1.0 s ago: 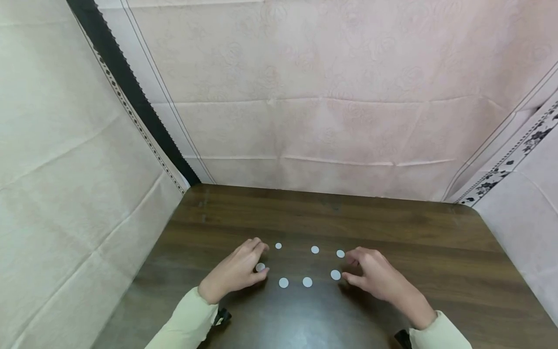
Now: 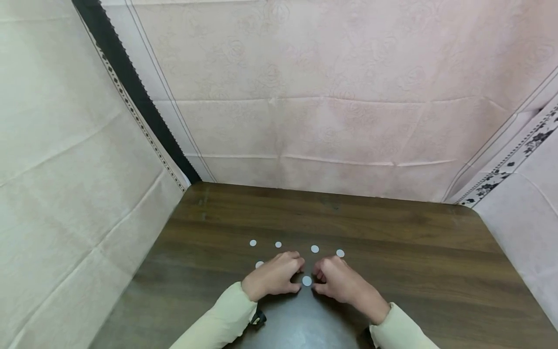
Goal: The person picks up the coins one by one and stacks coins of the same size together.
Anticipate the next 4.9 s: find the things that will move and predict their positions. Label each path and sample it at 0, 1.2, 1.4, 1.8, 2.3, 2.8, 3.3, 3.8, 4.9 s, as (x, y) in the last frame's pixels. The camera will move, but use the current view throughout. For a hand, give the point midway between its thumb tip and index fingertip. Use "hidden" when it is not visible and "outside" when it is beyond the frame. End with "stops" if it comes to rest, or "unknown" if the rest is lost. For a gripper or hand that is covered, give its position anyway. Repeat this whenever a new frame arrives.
large silver coin: (307, 281) (306, 284) (308, 287) (308, 292) stops
left hand: (298, 280) (302, 287) (302, 291) (303, 297) stops
right hand: (313, 282) (311, 287) (312, 291) (312, 295) (311, 296) (327, 283) (334, 274) stops

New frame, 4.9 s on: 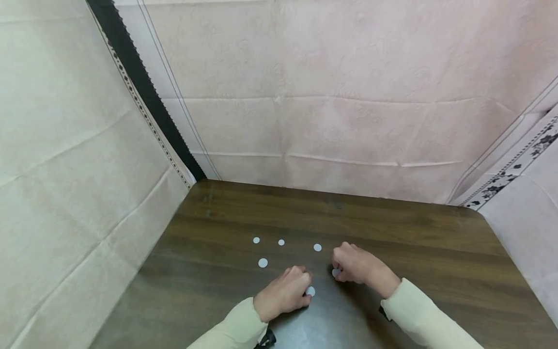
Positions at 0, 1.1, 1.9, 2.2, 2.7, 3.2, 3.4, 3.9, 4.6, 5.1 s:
large silver coin: (337, 272) (335, 275) (336, 275) (335, 276) (331, 281) (325, 287) (322, 289) (318, 291) (314, 291) (311, 291)
right hand: (339, 275) (340, 277) (336, 278) (336, 279) (331, 284) (326, 291) (322, 292) (319, 294) (315, 295) (314, 294)

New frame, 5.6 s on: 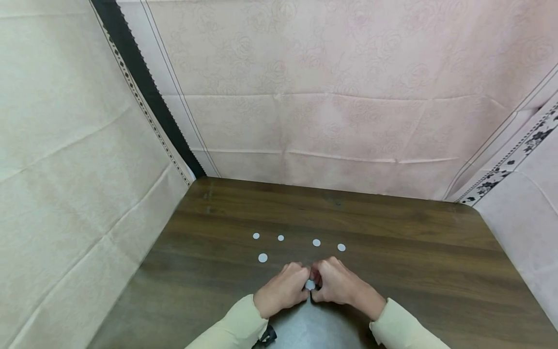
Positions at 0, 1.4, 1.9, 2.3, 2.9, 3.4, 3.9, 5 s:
large silver coin: hidden hidden hidden (285, 274) (285, 274) (286, 275) (287, 279) (289, 284)
left hand: (301, 290) (297, 287) (289, 278) (281, 276) (281, 275) (280, 278) (280, 282) (283, 286)

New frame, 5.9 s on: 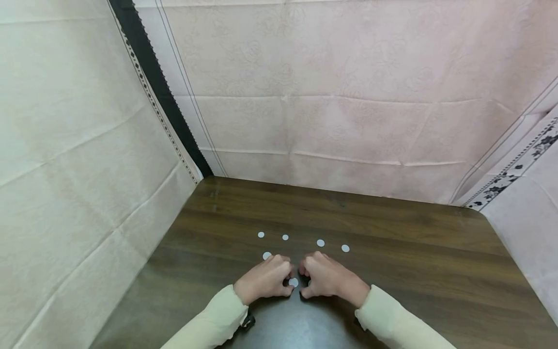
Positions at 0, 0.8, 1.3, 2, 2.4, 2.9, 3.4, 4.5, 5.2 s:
large silver coin: (267, 256) (267, 256) (267, 256) (267, 256) (267, 256) (267, 256) (268, 257) (269, 258) (278, 266)
left hand: (287, 285) (288, 285) (285, 283) (265, 261) (262, 259) (264, 258) (266, 258) (264, 261) (272, 267)

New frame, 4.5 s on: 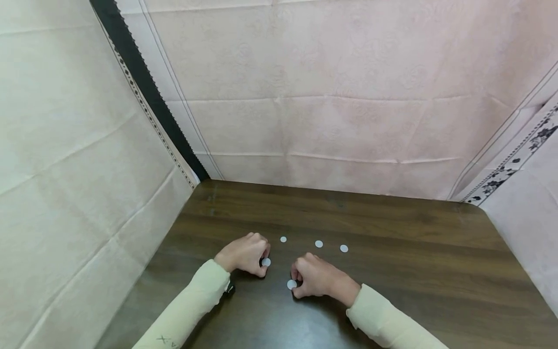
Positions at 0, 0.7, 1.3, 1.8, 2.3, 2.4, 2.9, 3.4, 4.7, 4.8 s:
large silver coin: (266, 262) (275, 269) (281, 277) (286, 281) (288, 283) stops
left hand: (262, 265) (270, 271) (275, 279) (278, 283) (280, 286) (280, 286) (283, 286) stops

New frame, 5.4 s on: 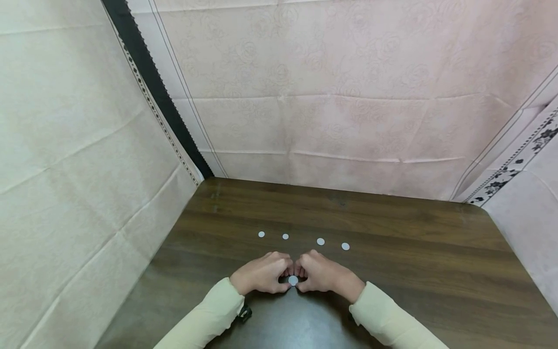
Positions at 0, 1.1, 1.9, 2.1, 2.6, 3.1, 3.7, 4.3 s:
medium silver coin: (321, 241) (321, 241) (320, 242) (319, 241) (318, 243) (318, 244) (324, 250) (328, 266)
right hand: (295, 283) (319, 251) (319, 243) (319, 243) (318, 246) (321, 247) (329, 252) (334, 268)

